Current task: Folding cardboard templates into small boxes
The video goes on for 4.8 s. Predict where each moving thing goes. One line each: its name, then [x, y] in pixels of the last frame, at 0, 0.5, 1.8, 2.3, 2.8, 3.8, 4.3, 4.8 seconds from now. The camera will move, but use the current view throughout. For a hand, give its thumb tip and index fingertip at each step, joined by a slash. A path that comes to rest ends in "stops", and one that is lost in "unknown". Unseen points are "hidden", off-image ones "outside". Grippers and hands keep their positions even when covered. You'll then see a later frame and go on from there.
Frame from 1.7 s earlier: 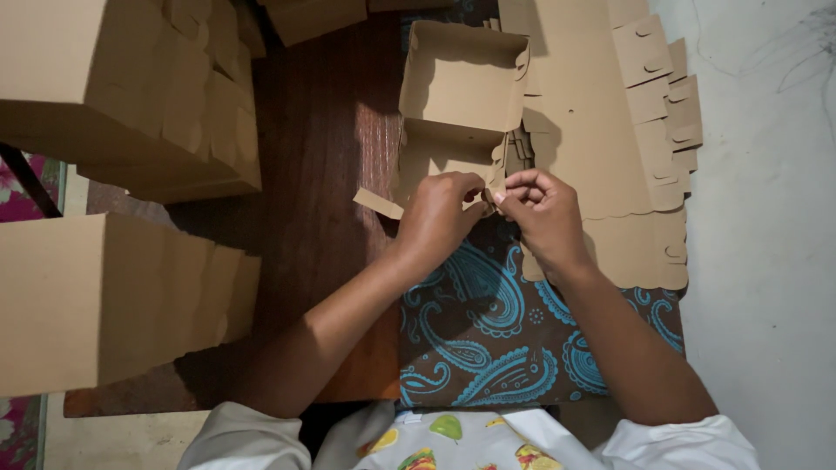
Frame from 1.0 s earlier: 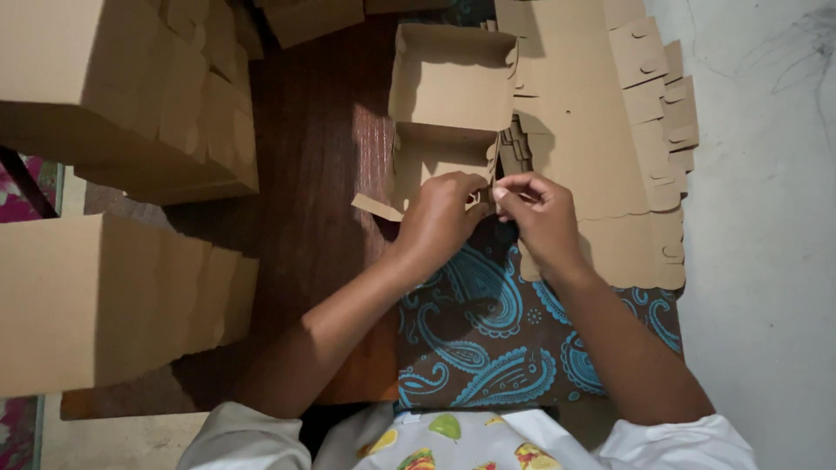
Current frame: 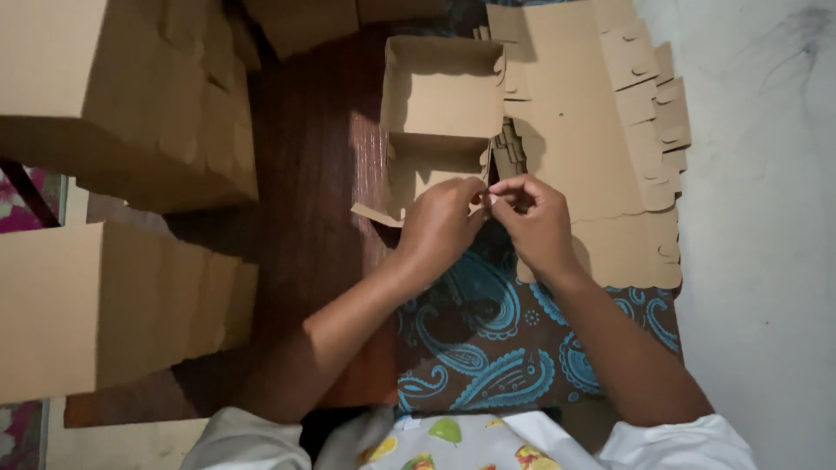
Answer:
left hand: [482, 215]/[483, 199] [422, 196]/[424, 187] [376, 204]/[374, 205] [381, 207]/[376, 205] [392, 194]/[387, 164] [404, 207]/[398, 192] [406, 208]/[403, 190] [407, 210]/[396, 196]
right hand: [489, 199]/[490, 187] [500, 203]/[490, 195] [403, 240]/[408, 239] [413, 224]/[421, 218] [398, 205]/[403, 198] [407, 216]/[407, 210] [406, 219]/[409, 210] [411, 221]/[409, 199]

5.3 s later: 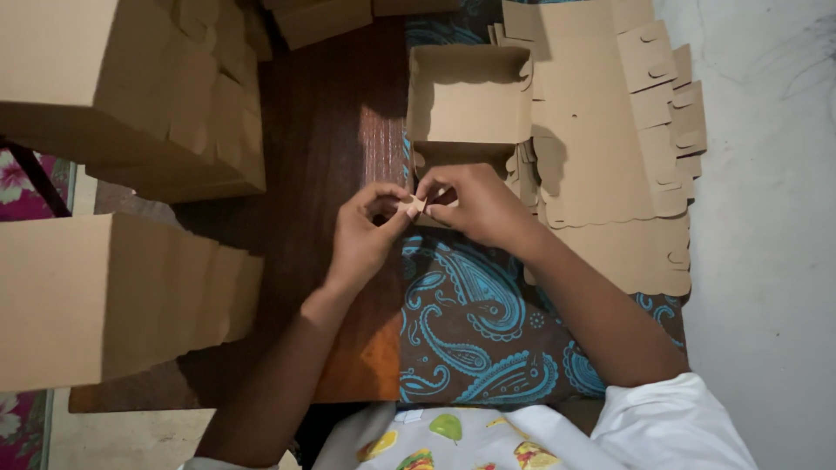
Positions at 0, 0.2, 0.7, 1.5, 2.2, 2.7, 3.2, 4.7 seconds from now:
small brown cardboard box with hinged lid: [468, 141] [469, 141] [468, 143] [470, 144] [469, 143] [470, 144] [469, 145] [442, 138]
left hand: [415, 210]/[406, 191] [411, 206]/[408, 192] [413, 209]/[406, 192] [414, 204]/[412, 197] [414, 203]/[412, 196] [417, 204]/[416, 199] [417, 208]/[415, 197] [376, 143]/[381, 115]
right hand: [425, 212]/[418, 197] [425, 214]/[419, 201] [422, 221]/[413, 198] [421, 213]/[422, 200] [421, 215]/[425, 202] [421, 218]/[426, 202] [424, 213]/[419, 181] [503, 127]/[497, 86]

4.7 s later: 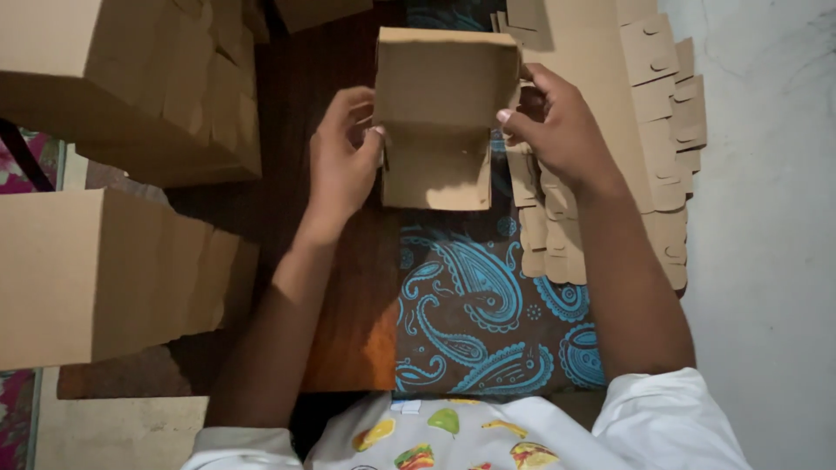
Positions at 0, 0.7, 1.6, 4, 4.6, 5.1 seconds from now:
small brown cardboard box with hinged lid: [441, 124] [439, 171] [435, 170] hidden hidden hidden
left hand: [375, 128]/[380, 99] [398, 203]/[364, 113] [388, 195]/[372, 193] [407, 187]/[409, 177] [406, 190]/[408, 181] [410, 189]/[411, 187]
right hand: [504, 113]/[498, 71] [478, 193]/[484, 145] [479, 217]/[468, 189] unknown

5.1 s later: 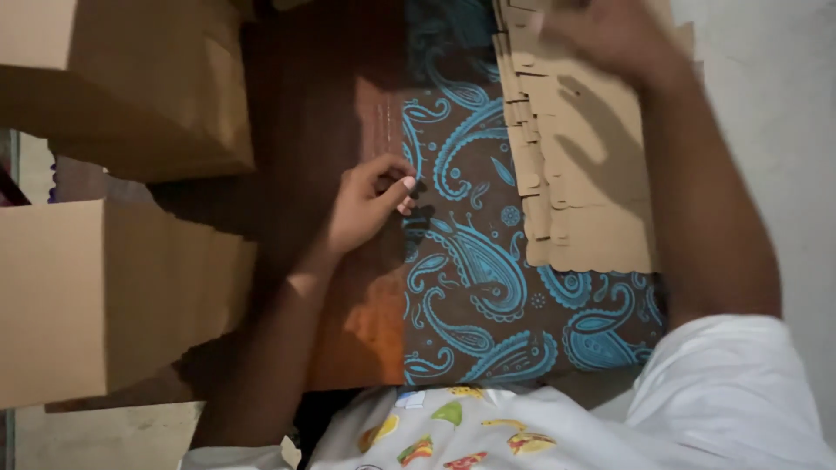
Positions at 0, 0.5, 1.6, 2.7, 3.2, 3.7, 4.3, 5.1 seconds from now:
flat die-cut cardboard box template: [604, 120] [611, 115] [734, 77] [450, 225] [452, 208] [448, 210] [450, 210] [446, 180]
left hand: [415, 180]/[415, 178] [415, 181]/[417, 180] [404, 169]/[417, 160] [382, 117]/[395, 100] [416, 148]/[422, 115] [419, 156]/[417, 121] [437, 184]/[453, 150] [448, 208]/[447, 165]
right hand: [537, 25]/[551, 5] [567, 121]/[573, 96] [763, 160]/[791, 149] [470, 123]/[465, 95] [468, 122]/[463, 114] [455, 136]/[449, 119] [488, 109]/[483, 100] [505, 80]/[505, 40]

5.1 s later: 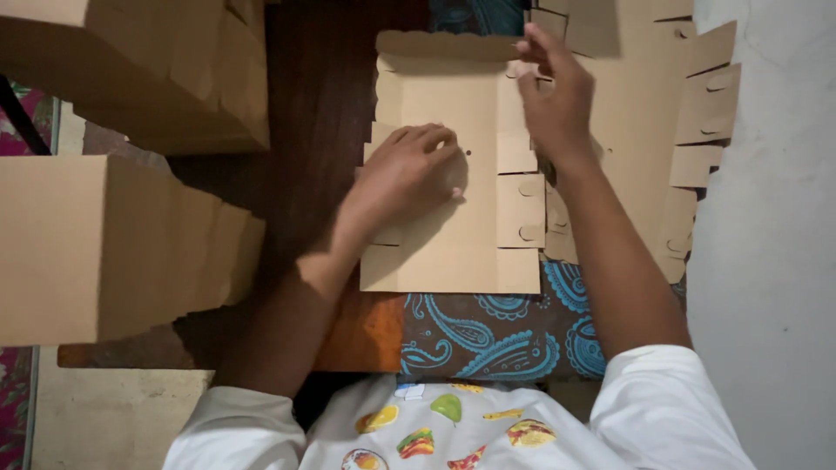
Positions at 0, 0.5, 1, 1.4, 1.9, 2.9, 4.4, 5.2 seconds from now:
flat die-cut cardboard box template: [452, 166] [446, 184] [440, 193] stops
left hand: [454, 196]/[456, 153] [424, 135]/[403, 79] [418, 135]/[385, 73] [417, 137]/[396, 76] [417, 135]/[396, 76] [409, 131]/[399, 71] [426, 123]/[421, 78] [388, 130]/[368, 100]
right hand: [522, 69]/[525, 28] [493, 91]/[517, 30] [510, 78]/[510, 66] [512, 69]/[513, 62] [519, 74]/[514, 55] [506, 88]/[506, 57] [495, 117]/[484, 82] [517, 121]/[528, 64]

